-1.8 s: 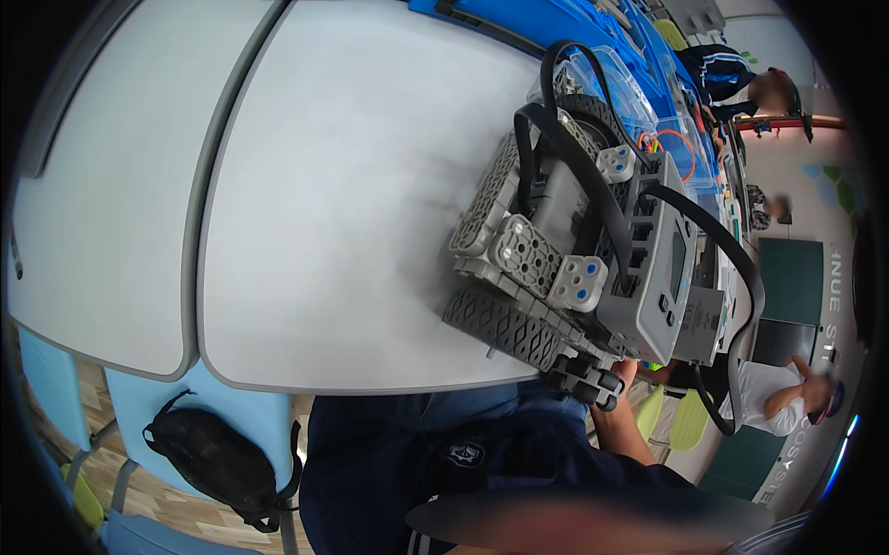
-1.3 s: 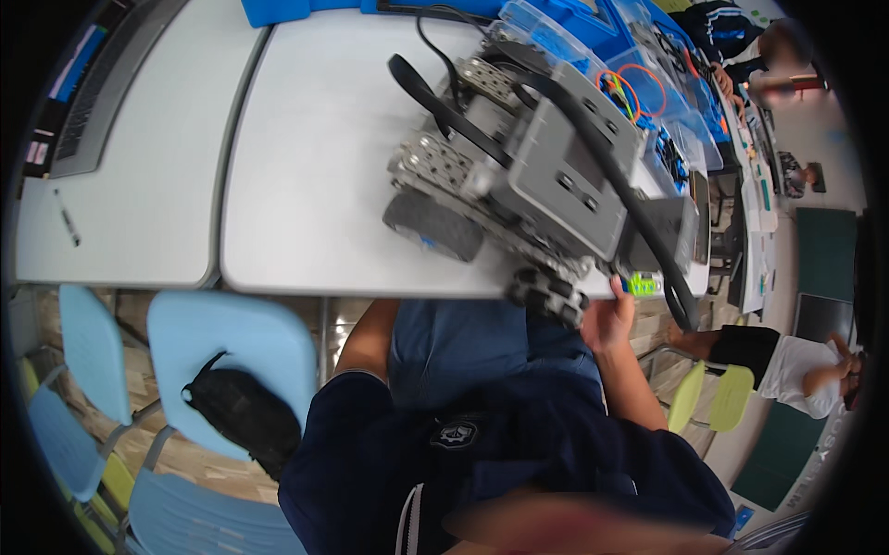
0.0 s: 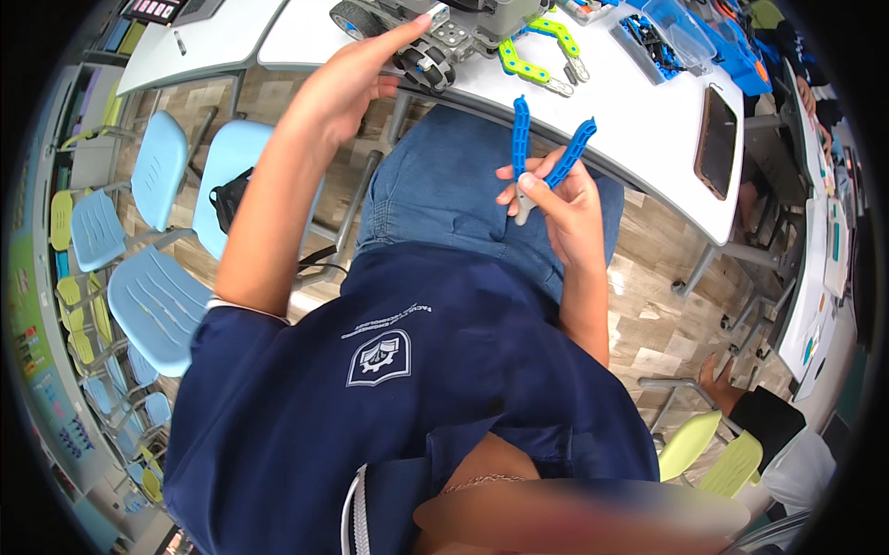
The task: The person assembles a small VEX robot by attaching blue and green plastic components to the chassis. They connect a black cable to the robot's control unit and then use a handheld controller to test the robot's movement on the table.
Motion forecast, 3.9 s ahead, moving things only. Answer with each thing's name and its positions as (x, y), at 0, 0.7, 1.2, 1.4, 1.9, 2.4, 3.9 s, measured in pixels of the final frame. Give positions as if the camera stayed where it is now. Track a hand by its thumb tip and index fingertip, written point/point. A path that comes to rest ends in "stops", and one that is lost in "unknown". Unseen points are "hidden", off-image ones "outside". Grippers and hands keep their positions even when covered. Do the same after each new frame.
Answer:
gray wheeled VEX robot chassis: (424, 28) (408, 33) (435, 26) (454, 38) (472, 51) (471, 54) (452, 23)
green claw with gray VEX motor: (521, 33) (513, 46) (555, 22) (572, 30) (619, 58) (619, 60) (561, 3)
blue-handled pin puller pliers: (539, 166) (573, 195) (586, 188) (602, 165) (615, 152) (619, 156) (598, 148)
left hand: (426, 25)/(423, 43) (444, 32)/(431, 41) (446, 13)/(461, 29) (466, 18)/(489, 37) (491, 30)/(522, 52) (491, 31)/(522, 55) (452, 7)/(499, 31)
right hand: (526, 177)/(538, 172) (551, 200)/(566, 189) (607, 170)/(578, 164) (598, 132)/(574, 172) (588, 108)/(600, 148) (588, 118)/(601, 153) (592, 106)/(563, 153)

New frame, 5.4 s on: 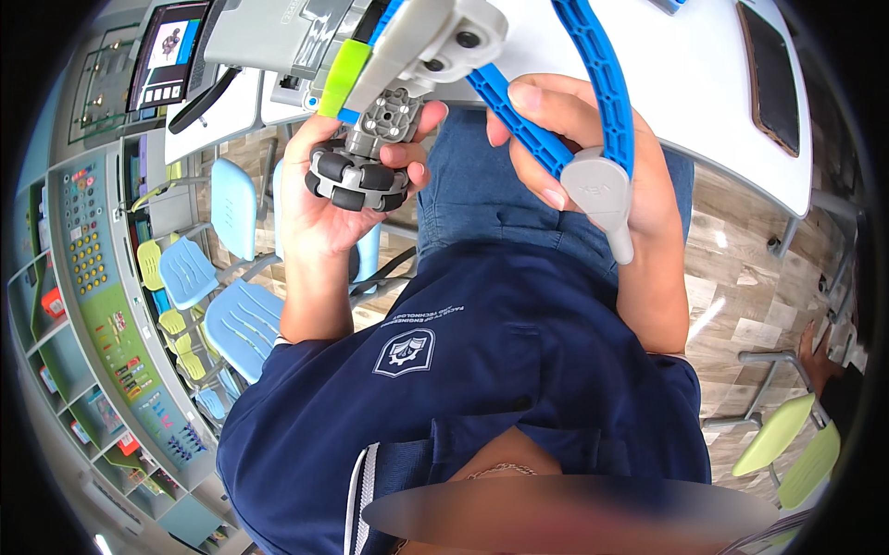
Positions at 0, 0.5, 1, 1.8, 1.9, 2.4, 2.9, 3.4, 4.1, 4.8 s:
gray wheeled VEX robot chassis: (354, 94) (348, 98) (362, 94) (358, 82) (363, 86) (367, 80) (362, 59) (380, 42) (440, 14) (414, 28)
green claw with gray VEX motor: (347, 42) (383, 57) (397, 45) (400, 30) (416, 36) (398, 21) outside (519, 2) outside outside
blue-handled pin puller pliers: (581, 132) (591, 133) (570, 138) (588, 117) (589, 113) (543, 120) (557, 97) (593, 87) (633, 49) (671, 95)
left hand: (311, 110)/(412, 93) (323, 103)/(424, 87) (341, 96)/(427, 76) (348, 82)/(427, 70) (354, 83)/(432, 72) (356, 77)/(433, 71) (365, 56)/(436, 58) (446, 51)/(483, 55) (530, 9)/(567, 14) (396, 116)/(376, 103)
right hand: (529, 84)/(494, 139) (578, 72)/(497, 135) (537, 89)/(479, 111) (542, 54)/(501, 103) (561, 60)/(511, 107) (506, 50)/(476, 90) (541, 32)/(503, 51) (545, 16)/(532, 2) outside outside

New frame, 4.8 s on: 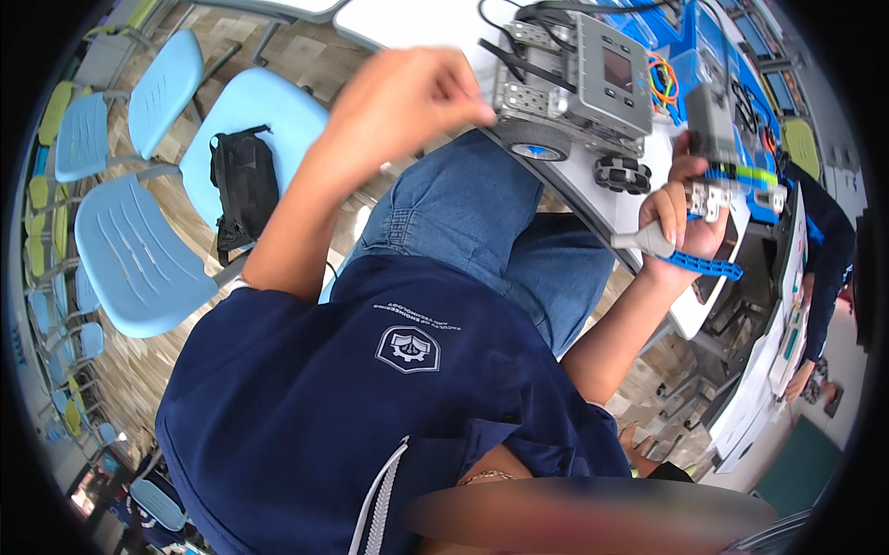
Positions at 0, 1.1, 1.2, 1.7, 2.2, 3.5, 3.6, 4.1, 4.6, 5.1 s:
gray wheeled VEX robot chassis: (572, 90) (526, 71) (521, 67) (530, 59) (542, 56) (537, 75) stops
green claw with gray VEX motor: (720, 153) (656, 203) (653, 201) (674, 154) (658, 174) (570, 173) (571, 184) (555, 193) stops
blue-handled pin puller pliers: (674, 250) (594, 258) (592, 257) (611, 229) (611, 230) (665, 226) (652, 204) (648, 169) stops
left hand: (489, 128)/(478, 102) (520, 161)/(487, 61) (521, 167)/(481, 65) (531, 139)/(496, 64) (523, 123)/(515, 69) (524, 138)/(556, 153) (529, 160)/(555, 154) (520, 186)/(535, 134) (511, 182)/(513, 117) (487, 169)/(497, 121)
right hand: (727, 189)/(681, 127) (678, 227)/(629, 159) (664, 227)/(632, 146) (668, 195)/(652, 138) (656, 170)/(650, 145) (638, 183)/(656, 169) (633, 166)/(651, 161) (642, 159)/(661, 140) (573, 172)/(579, 144) (572, 171)/(577, 146)

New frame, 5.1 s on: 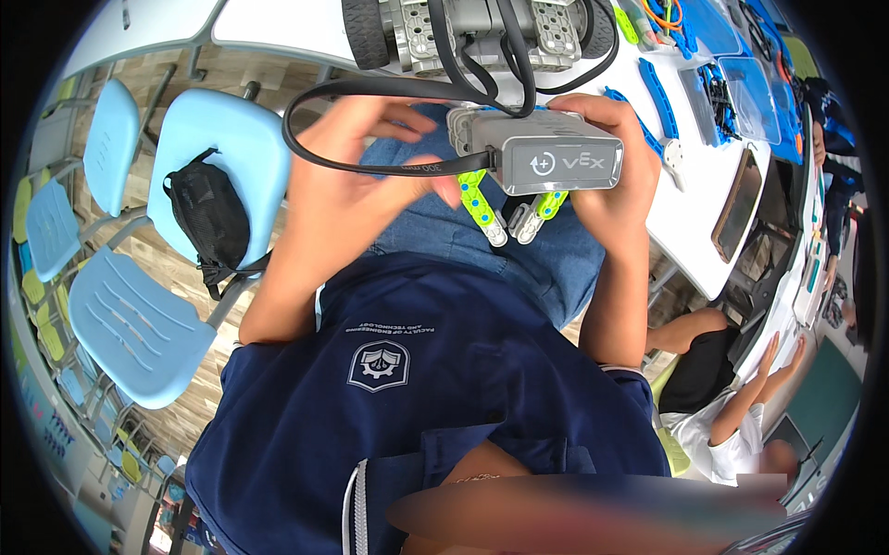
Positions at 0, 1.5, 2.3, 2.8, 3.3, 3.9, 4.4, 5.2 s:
gray wheeled VEX robot chassis: (475, 28) (475, 28) (475, 28) (475, 28) (475, 28) (475, 28) (475, 28) (501, 23)
green claw with gray VEX motor: (535, 164) (538, 138) (581, 127) (543, 145) (557, 138) (566, 133) (547, 127) (554, 133)
right hand: (558, 136)/(559, 105) (537, 160)/(552, 119) (557, 126)/(577, 94) (563, 120)/(569, 89) (560, 119)/(584, 93) (567, 111)/(583, 88) (567, 114)/(588, 84) (564, 116)/(576, 86)

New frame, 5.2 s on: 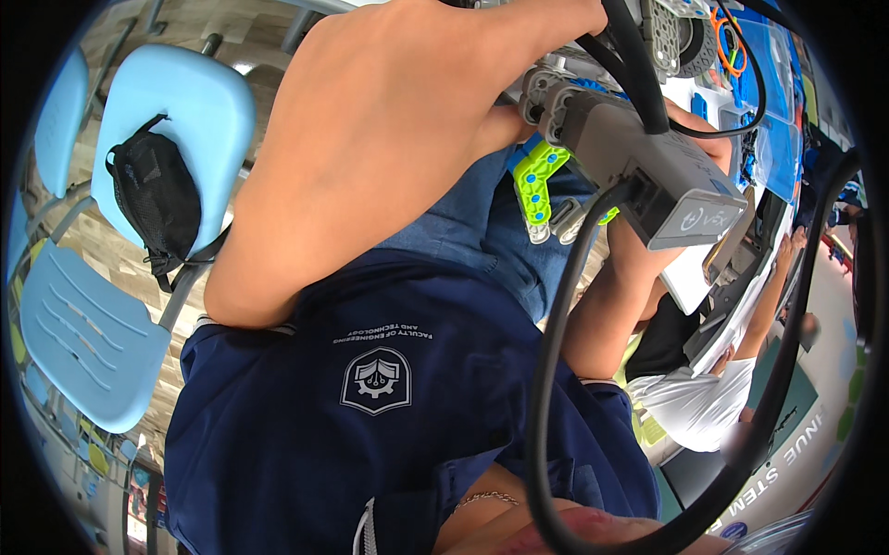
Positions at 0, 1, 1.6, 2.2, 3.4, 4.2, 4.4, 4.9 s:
gray wheeled VEX robot chassis: (618, 31) outside outside outside outside stops
green claw with gray VEX motor: (618, 166) (616, 152) (584, 151) (593, 164) (609, 162) (590, 167) (600, 170) (620, 167)
left hand: (489, 107)/(572, 8) (499, 98)/(584, 26) (481, 114)/(546, 30) (492, 116)/(558, 28) (477, 112)/(560, 32) (468, 114)/(553, 42) (463, 109)/(555, 38) (479, 112)/(547, 44)
right hand: (624, 143)/(640, 111) (607, 127)/(653, 94) (610, 116)/(621, 39) (616, 136)/(612, 50) (610, 143)/(621, 50) (607, 150)/(614, 93) (627, 183)/(679, 78) (628, 227)/(718, 66)

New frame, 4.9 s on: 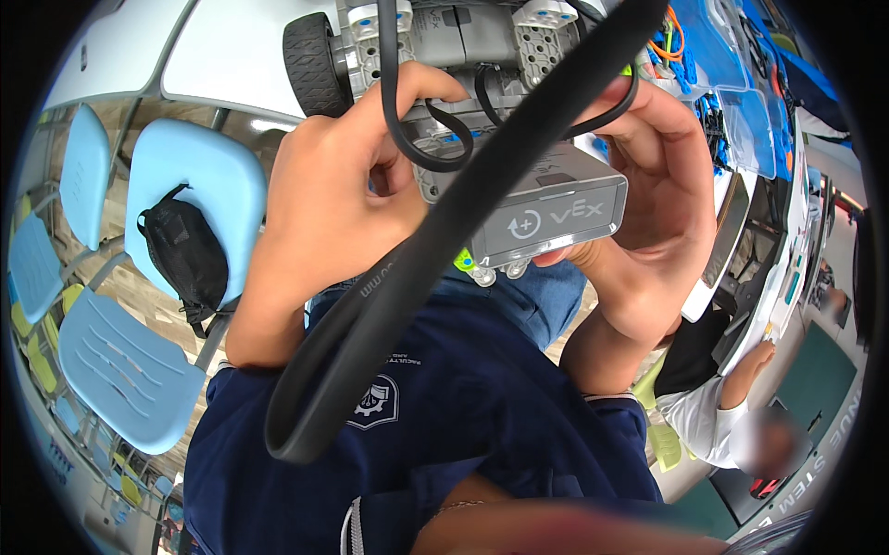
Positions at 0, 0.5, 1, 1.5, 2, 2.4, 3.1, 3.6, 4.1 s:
gray wheeled VEX robot chassis: (456, 44) (454, 30) (462, 19) (461, 36) (448, 33) (454, 37) (487, 2) outside outside
green claw with gray VEX motor: (521, 201) (524, 178) (524, 180) (523, 180) (510, 207) (521, 203) (561, 149) (556, 147) (565, 137)
left hand: (413, 176)/(451, 103) (424, 175)/(458, 102) (469, 159)/(456, 109) (432, 172)/(446, 94) (403, 179)/(452, 100) (416, 166)/(451, 96) (441, 144)/(500, 70) (457, 139)/(489, 82) (458, 157)/(414, 70)
right hand: (501, 260)/(596, 65) (544, 211)/(613, 62) (628, 183)/(624, 74) (543, 306)/(636, 83) (503, 191)/(499, 111) (511, 151)/(501, 76) (539, 154)/(556, 57) (520, 146)/(575, 72) (524, 151)/(582, 69)

